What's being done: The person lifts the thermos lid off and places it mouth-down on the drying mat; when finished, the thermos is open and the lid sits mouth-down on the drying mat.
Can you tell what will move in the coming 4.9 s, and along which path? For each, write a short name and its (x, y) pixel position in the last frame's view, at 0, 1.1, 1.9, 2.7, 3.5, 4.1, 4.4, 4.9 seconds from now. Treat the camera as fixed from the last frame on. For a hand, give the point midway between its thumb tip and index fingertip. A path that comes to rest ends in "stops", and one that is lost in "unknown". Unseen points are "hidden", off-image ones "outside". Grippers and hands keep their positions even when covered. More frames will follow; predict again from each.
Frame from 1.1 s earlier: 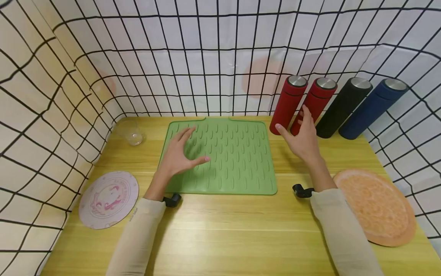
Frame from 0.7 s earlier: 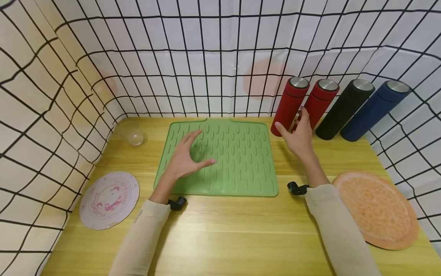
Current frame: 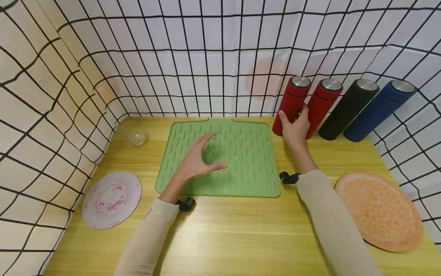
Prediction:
red thermos body: (289, 112) (269, 140) (256, 162) (256, 154) (257, 162) (260, 155) (259, 150) (263, 157)
red thermos lid with steel top: (300, 85) (260, 107) (228, 144) (230, 136) (230, 150) (233, 142) (232, 136) (232, 147)
left hand: (225, 147) (236, 137) (238, 140) (238, 133) (235, 150) (237, 141) (237, 134) (238, 146)
right hand: (292, 106) (272, 130) (252, 157) (250, 154) (252, 162) (254, 155) (255, 150) (256, 157)

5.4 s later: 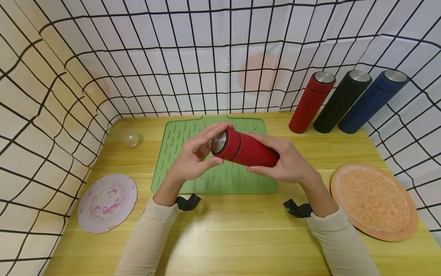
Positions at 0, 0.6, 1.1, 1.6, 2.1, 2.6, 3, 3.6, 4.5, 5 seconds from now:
red thermos body: (257, 153) (255, 148) (258, 155) (256, 148) (258, 154) (255, 151) (259, 153) (257, 151) (259, 150) (263, 141)
red thermos lid with steel top: (225, 143) (224, 138) (225, 147) (225, 138) (225, 146) (223, 140) (226, 144) (224, 141) (226, 141) (214, 139)
left hand: (229, 143) (227, 134) (228, 146) (226, 136) (229, 144) (225, 135) (230, 141) (229, 138) (228, 139) (216, 138)
right hand: (250, 153) (250, 149) (252, 154) (251, 149) (252, 154) (250, 152) (252, 152) (251, 151) (252, 151) (261, 141)

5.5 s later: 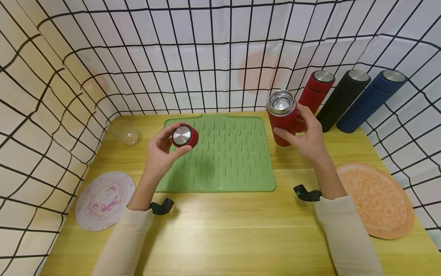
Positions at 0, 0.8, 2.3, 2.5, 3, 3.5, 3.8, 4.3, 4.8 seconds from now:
red thermos body: (283, 122) (286, 104) (282, 104) stops
red thermos lid with steel top: (185, 136) (168, 151) stops
left hand: (190, 135) (175, 147) (178, 146) (178, 147) (179, 146) (184, 145) (188, 145) (197, 142) (207, 142)
right hand: (284, 117) (287, 96) (289, 104) (291, 107) (303, 111) (315, 111) (316, 111) (316, 105) (314, 98)

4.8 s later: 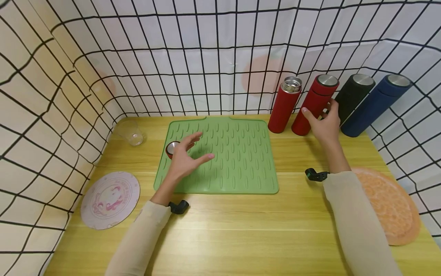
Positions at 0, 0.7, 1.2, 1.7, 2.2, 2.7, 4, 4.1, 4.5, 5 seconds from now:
red thermos body: (311, 110) (307, 118) (280, 137) (261, 151) (256, 163) (259, 162) (254, 158) (254, 159) (256, 151) (259, 149)
red thermos lid with steel top: (327, 84) (321, 92) (280, 109) (240, 128) (227, 149) (231, 150) (226, 149) (226, 148) (227, 139) (229, 137)
left hand: (211, 144) (221, 144) (231, 138) (238, 133) (239, 147) (240, 149) (230, 148) (230, 147) (231, 139) (230, 134)
right hand: (318, 102) (313, 108) (282, 127) (256, 144) (249, 159) (249, 161) (246, 159) (246, 158) (247, 151) (250, 149)

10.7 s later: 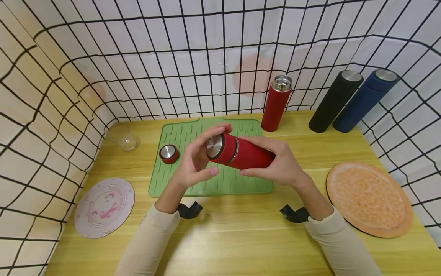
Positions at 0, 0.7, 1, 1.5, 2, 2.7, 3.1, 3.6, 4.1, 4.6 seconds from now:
red thermos body: (254, 156) (252, 152) (253, 148) (281, 125) (306, 113) (306, 105) (303, 104) (299, 105) stops
red thermos lid with steel top: (220, 148) (220, 142) (215, 140) (198, 137) (191, 137) (191, 147) (191, 152) stops
left hand: (225, 147) (225, 140) (220, 137) (203, 134) (196, 135) (198, 144) (198, 148) stops
right hand: (245, 156) (245, 152) (248, 150) (279, 125) (308, 104) (310, 94) (309, 93) (305, 93) (304, 95) (306, 98)

